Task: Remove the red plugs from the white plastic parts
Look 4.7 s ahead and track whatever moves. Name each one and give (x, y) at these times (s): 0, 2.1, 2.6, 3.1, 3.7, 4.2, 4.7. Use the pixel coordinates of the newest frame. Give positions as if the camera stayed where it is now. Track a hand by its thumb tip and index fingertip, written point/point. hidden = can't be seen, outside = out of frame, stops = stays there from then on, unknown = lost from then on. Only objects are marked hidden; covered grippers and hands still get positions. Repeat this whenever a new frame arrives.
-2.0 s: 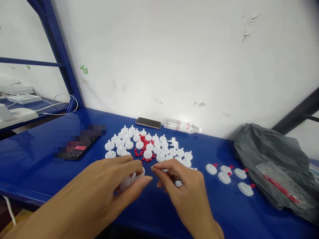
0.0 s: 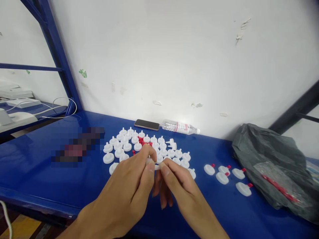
white plastic part: (154, 166) (211, 185) hidden hidden hidden hidden hidden
white plastic part: (192, 182) (192, 182) (192, 182) (192, 182) (191, 185) (194, 178) (188, 186)
small red plug: hidden hidden hidden hidden (153, 166) (161, 163) (176, 176)
left hand: (154, 159)/(158, 168) (142, 175)/(152, 153) (147, 162)/(149, 165) (147, 163)/(148, 163) (152, 167)/(151, 168) (158, 163)/(160, 167) (171, 173)/(177, 176)
right hand: (160, 163)/(156, 183) (215, 176)/(222, 193) (192, 175)/(201, 194) (191, 174)/(198, 193) (192, 178)/(196, 194) (188, 171)/(209, 185) (167, 184)/(191, 190)

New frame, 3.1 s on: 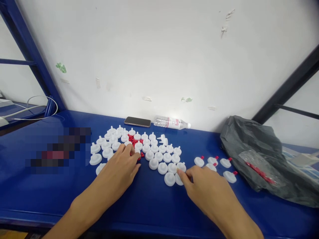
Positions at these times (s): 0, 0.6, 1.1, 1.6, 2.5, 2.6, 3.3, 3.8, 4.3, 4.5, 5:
white plastic part: (179, 179) (179, 180) (179, 174) (171, 183) (167, 171) (167, 171) (160, 170) (203, 166) (230, 192) (219, 185) (218, 185)
small red plug: hidden (143, 164) (149, 161) (162, 173) hidden hidden hidden (190, 163) (231, 184) (225, 181) (223, 181)
left hand: (137, 162)/(138, 162) (142, 165)/(142, 166) (147, 161)/(150, 164) (159, 170)/(165, 172) (153, 170)/(155, 183) (152, 170)/(148, 187) (148, 165)/(143, 183) (140, 161)/(135, 171) (134, 161)/(138, 167) (133, 159)/(136, 163) (135, 161)/(135, 165)
right hand: (181, 169)/(188, 186) (182, 172)/(186, 187) (177, 166)/(197, 179) (155, 182)/(179, 185) (157, 179)/(154, 161) (155, 180)/(152, 161) (146, 179)/(146, 158) (193, 166)/(191, 161) (225, 186)/(225, 188) (220, 182)/(222, 185) (179, 186)/(173, 173)

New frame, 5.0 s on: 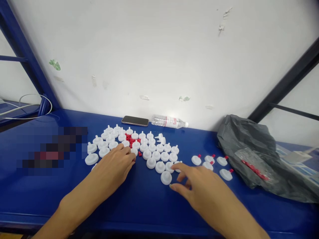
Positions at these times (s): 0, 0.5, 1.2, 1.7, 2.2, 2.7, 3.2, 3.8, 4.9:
white plastic part: (166, 177) (167, 180) (164, 174) (165, 168) (160, 174) (191, 166) (210, 177) (223, 184) (223, 184)
white plastic part: hidden hidden hidden hidden hidden hidden (126, 170) (135, 169) (171, 170)
small red plug: hidden hidden hidden (153, 169) (166, 166) (181, 163) (209, 173) (228, 180) (228, 180)
left hand: (132, 160)/(133, 165) (134, 162)/(135, 167) (152, 170)/(161, 172) (152, 166)/(160, 163) (148, 169)/(143, 192) (136, 159)/(135, 171) (125, 164)/(124, 171) (134, 165)/(133, 169) (127, 162)/(128, 167)
right hand: (177, 184)/(171, 171) (170, 183)/(168, 177) (165, 179)/(158, 167) (164, 173)/(159, 159) (158, 180)/(153, 161) (188, 167)/(179, 160) unknown

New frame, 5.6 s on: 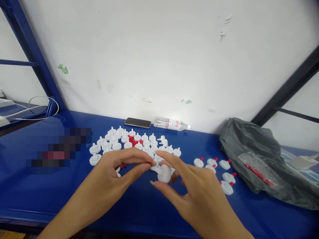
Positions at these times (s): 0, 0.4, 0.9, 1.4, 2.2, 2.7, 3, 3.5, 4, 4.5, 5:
white plastic part: (164, 173) (165, 173) (165, 174) (165, 179) (222, 163) (244, 195) (238, 190) stops
white plastic part: (116, 180) (116, 180) (116, 180) (116, 180) (116, 180) (125, 175) (131, 172) (163, 174) (179, 169) (164, 176) (161, 177)
small red plug: (151, 165) (153, 166) (153, 172) (173, 168) (212, 159) (249, 187) (242, 185) stops
left hand: (151, 163)/(155, 164) (154, 166)/(157, 169) (149, 179)/(153, 183) (149, 186)/(156, 186) (111, 168)/(115, 168) unknown
right hand: (159, 181)/(157, 154) (159, 181)/(158, 155) (161, 181)/(155, 158) (159, 189)/(154, 157) (216, 162)/(217, 157) (246, 179)/(244, 191) unknown

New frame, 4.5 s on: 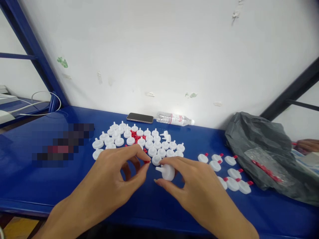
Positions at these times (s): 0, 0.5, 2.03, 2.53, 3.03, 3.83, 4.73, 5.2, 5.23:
white plastic part: (167, 172) (165, 173) (159, 171) hidden hidden (234, 171) (234, 169) stops
white plastic part: (185, 164) (185, 164) (185, 164) (185, 164) (185, 164) (185, 164) (190, 157) (171, 166) (170, 166)
small red plug: (149, 162) (152, 158) hidden hidden (276, 159) (240, 168) (240, 166) stops
small red plug: hidden hidden hidden hidden hidden (136, 153) (139, 152) (152, 159) (152, 158)
left hand: (147, 162)/(150, 163) (154, 161)/(157, 161) (134, 168)/(152, 167) (131, 151)/(130, 154) (133, 158)/(131, 158) (135, 153)/(132, 157) (143, 155)/(144, 155) (151, 160)/(157, 159) (152, 160)/(157, 160)
right hand: (160, 178)/(158, 164) (156, 179)/(155, 169) (143, 176)/(149, 172) unknown

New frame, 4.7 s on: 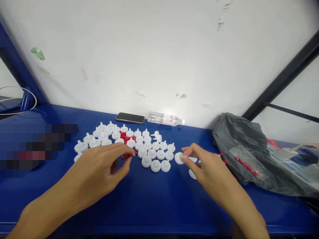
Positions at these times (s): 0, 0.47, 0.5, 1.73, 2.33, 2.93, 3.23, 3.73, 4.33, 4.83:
white plastic part: (180, 158) (160, 168) (159, 168) (154, 171) (186, 153) (184, 161) (185, 164) (185, 164) (185, 164) hidden
white plastic part: (165, 166) (165, 166) (165, 166) (165, 166) (165, 166) (165, 166) (165, 166) (166, 167) (165, 160) (156, 175)
small red plug: (127, 155) (139, 162) (139, 162) hidden (176, 151) (185, 155) hidden hidden hidden (190, 159)
left hand: (131, 158)/(133, 158) (139, 163)/(145, 162) (140, 163)/(146, 162) unknown
right hand: (185, 156)/(185, 160) (156, 173)/(157, 162) (153, 176)/(155, 163) (147, 180)/(147, 147) (180, 155)/(178, 152) (186, 157)/(183, 159) (186, 157)/(181, 152) (168, 170)/(164, 162) (166, 166)/(163, 156) (156, 183)/(150, 165)

